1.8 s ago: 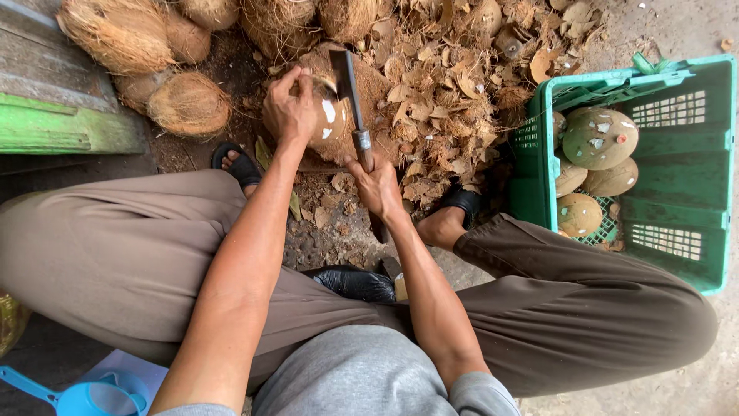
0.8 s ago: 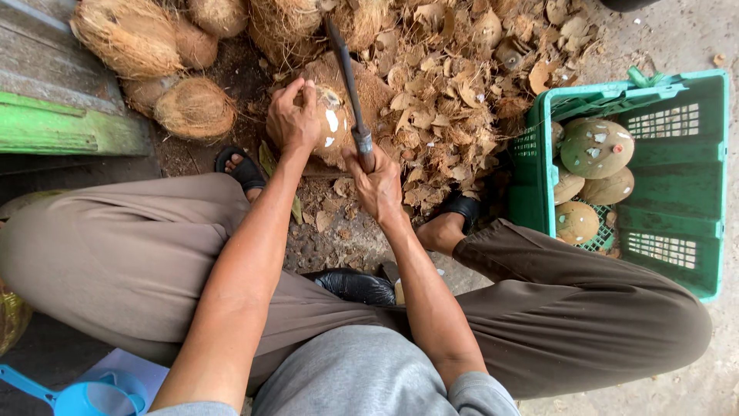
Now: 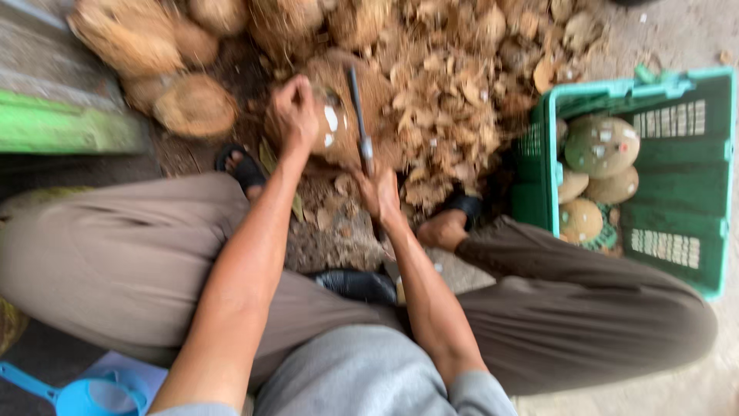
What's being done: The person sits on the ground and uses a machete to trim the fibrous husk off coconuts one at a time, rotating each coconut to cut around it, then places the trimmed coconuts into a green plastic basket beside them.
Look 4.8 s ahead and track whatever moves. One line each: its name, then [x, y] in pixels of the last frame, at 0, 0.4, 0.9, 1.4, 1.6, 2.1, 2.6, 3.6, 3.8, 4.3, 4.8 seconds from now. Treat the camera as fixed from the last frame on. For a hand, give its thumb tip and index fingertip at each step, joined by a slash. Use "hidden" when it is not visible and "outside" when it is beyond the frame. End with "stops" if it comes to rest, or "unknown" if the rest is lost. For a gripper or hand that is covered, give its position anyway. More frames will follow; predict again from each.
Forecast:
machete with wooden handle: [365, 146] [358, 149] [380, 136] [379, 144] [366, 157] [392, 134] [373, 145] [403, 130] [366, 151] [359, 149] [369, 149]
left hand: [304, 75]/[302, 74] [306, 81]/[299, 78] [305, 89]/[298, 83] [306, 89]/[298, 81] [318, 89]/[298, 76] [320, 82]/[289, 77] [310, 88]/[299, 95] [305, 77]/[299, 84] [311, 77]/[306, 86] [305, 80]/[304, 84] [308, 83]/[309, 89]
right hand: [351, 162]/[363, 174] [348, 167]/[358, 184] [355, 156]/[363, 175] [354, 160]/[359, 177] [349, 174]/[354, 187] [373, 157]/[383, 167] [359, 167]/[367, 180] [378, 153]/[384, 170] [356, 165]/[369, 183] [345, 167]/[358, 185] [358, 164]/[364, 179]

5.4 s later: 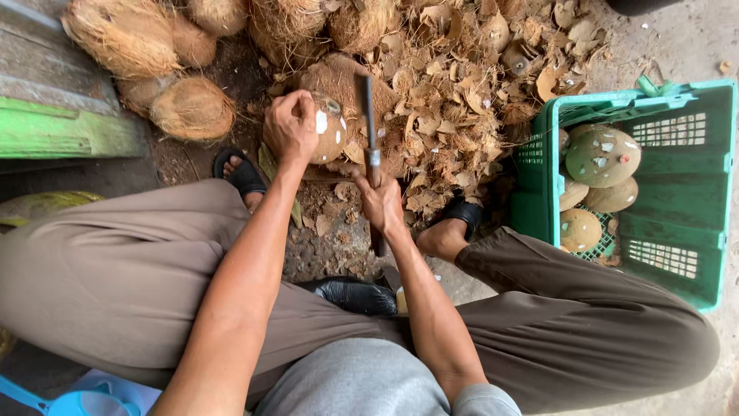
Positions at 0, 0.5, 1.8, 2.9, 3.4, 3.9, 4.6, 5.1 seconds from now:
machete with wooden handle: [373, 157] [370, 151] [368, 164] [386, 141] [361, 157] [366, 165] [370, 158] [395, 140]
left hand: [305, 88]/[307, 92] [299, 92]/[304, 98] [312, 89]/[310, 89] [325, 101]/[299, 90] [304, 81]/[297, 96] [295, 84]/[287, 99] [315, 94]/[305, 95] [330, 90]/[313, 90]
right hand: [357, 168]/[366, 189] [353, 169]/[362, 189] [354, 178]/[363, 194] [367, 166]/[377, 177] [354, 178]/[364, 192] [356, 178]/[361, 193] [358, 176]/[368, 188] [378, 165]/[381, 170]

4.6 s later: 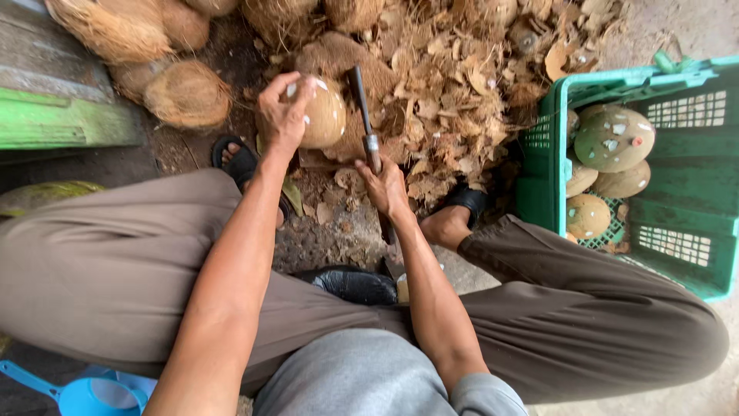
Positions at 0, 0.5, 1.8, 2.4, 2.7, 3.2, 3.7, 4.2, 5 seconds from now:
machete with wooden handle: [371, 143] [395, 124] [389, 124] [357, 154] [382, 133] [368, 143] [397, 123] [366, 142] [366, 146]
left hand: [313, 77]/[302, 78] [327, 72]/[311, 73] [311, 68]/[307, 78] [300, 71]/[299, 78] [293, 76]/[294, 86] [330, 92]/[281, 55] [321, 77]/[284, 60] [301, 67]/[299, 77] [312, 73]/[306, 83]
right hand: [359, 162]/[369, 174] [377, 151]/[381, 156] [363, 150]/[366, 160] [344, 166]/[349, 183] [358, 155]/[364, 171] [354, 161]/[360, 175] [377, 145]/[385, 162] [356, 162]/[362, 175] [362, 162]/[365, 178]

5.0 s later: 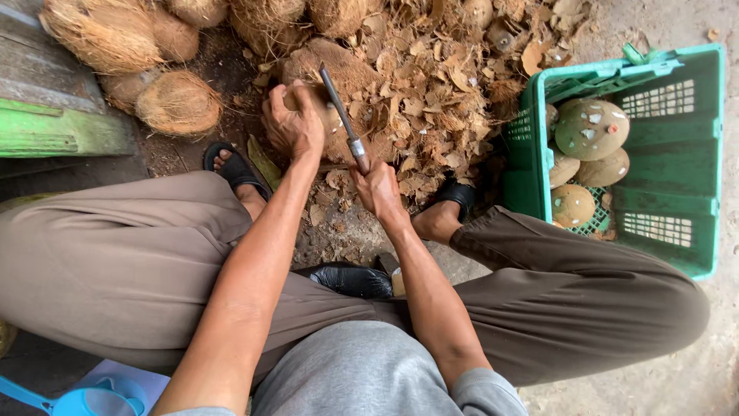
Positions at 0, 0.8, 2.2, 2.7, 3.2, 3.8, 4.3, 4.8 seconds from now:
left hand: [299, 77]/[294, 88] [283, 74]/[287, 85] [285, 71]/[287, 83] [286, 74]/[286, 82] [296, 75]/[300, 79] [301, 77]/[303, 85] [309, 76]/[305, 79] [301, 74]/[305, 75]

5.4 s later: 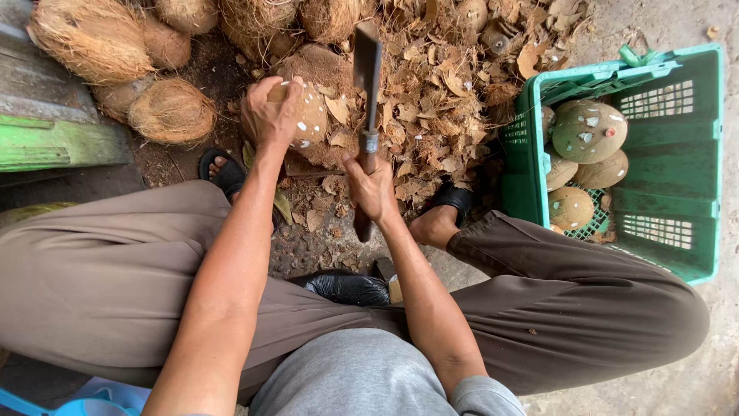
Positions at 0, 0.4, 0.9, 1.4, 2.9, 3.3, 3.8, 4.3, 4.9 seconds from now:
machete with wooden handle: [368, 140] [361, 139] [346, 152] [343, 140] [295, 119] [297, 123] [318, 122] [341, 132] [372, 147]
smooth coconut with white nicks: [294, 114] [292, 115] [289, 123] [278, 92] [586, 215] stops
oval coconut with fibrous husk: [172, 111] [172, 111] [172, 111] [172, 111] [172, 111] [172, 111] [172, 111] [172, 111] [190, 120]
left hand: [294, 81]/[284, 83] [285, 82]/[282, 91] [301, 100]/[285, 88] [288, 74]/[256, 57] [485, 383]/[491, 380] [398, 271]/[396, 271] [340, 232]/[334, 239] [374, 200]/[359, 207] [234, 143]/[182, 81]
right hand: [344, 162]/[352, 180] [336, 163]/[340, 178] [336, 173]/[349, 189] [324, 160]/[334, 173] [277, 139]/[286, 157] [274, 141]/[287, 158] [302, 145]/[310, 152] [345, 166]/[352, 166] [372, 166]/[380, 170]

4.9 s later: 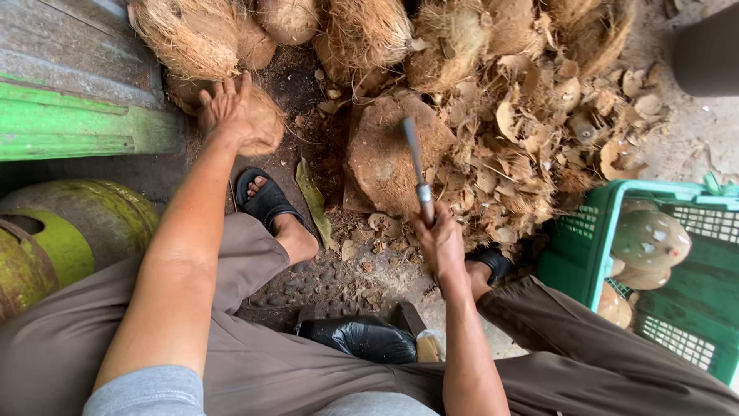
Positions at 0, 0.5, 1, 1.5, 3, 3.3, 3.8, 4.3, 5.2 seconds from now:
machete with wooden handle: [424, 193] [400, 197] [440, 169] [516, 180] [540, 193] [418, 195] [412, 191] [436, 201] [501, 208]
oval coconut with fibrous husk: [246, 118] [261, 144] [348, 110] [365, 154] [376, 143] [374, 150] [366, 153] [387, 156] [381, 141]
left hand: [279, 147]/[242, 72] [292, 151]/[253, 105] [364, 122]/[317, 16] [363, 100]/[355, 89] [379, 95]/[362, 97] [374, 100]/[361, 99] [361, 113]/[357, 106] [397, 107]/[374, 113] [380, 96]/[363, 99]
right hand: [420, 213]/[426, 217] [393, 215]/[399, 216] [425, 195]/[436, 195] [475, 207]/[483, 202] [481, 210]/[471, 220] [399, 205]/[403, 224] [390, 215]/[392, 233] [413, 215]/[421, 236] [437, 209]/[433, 219]

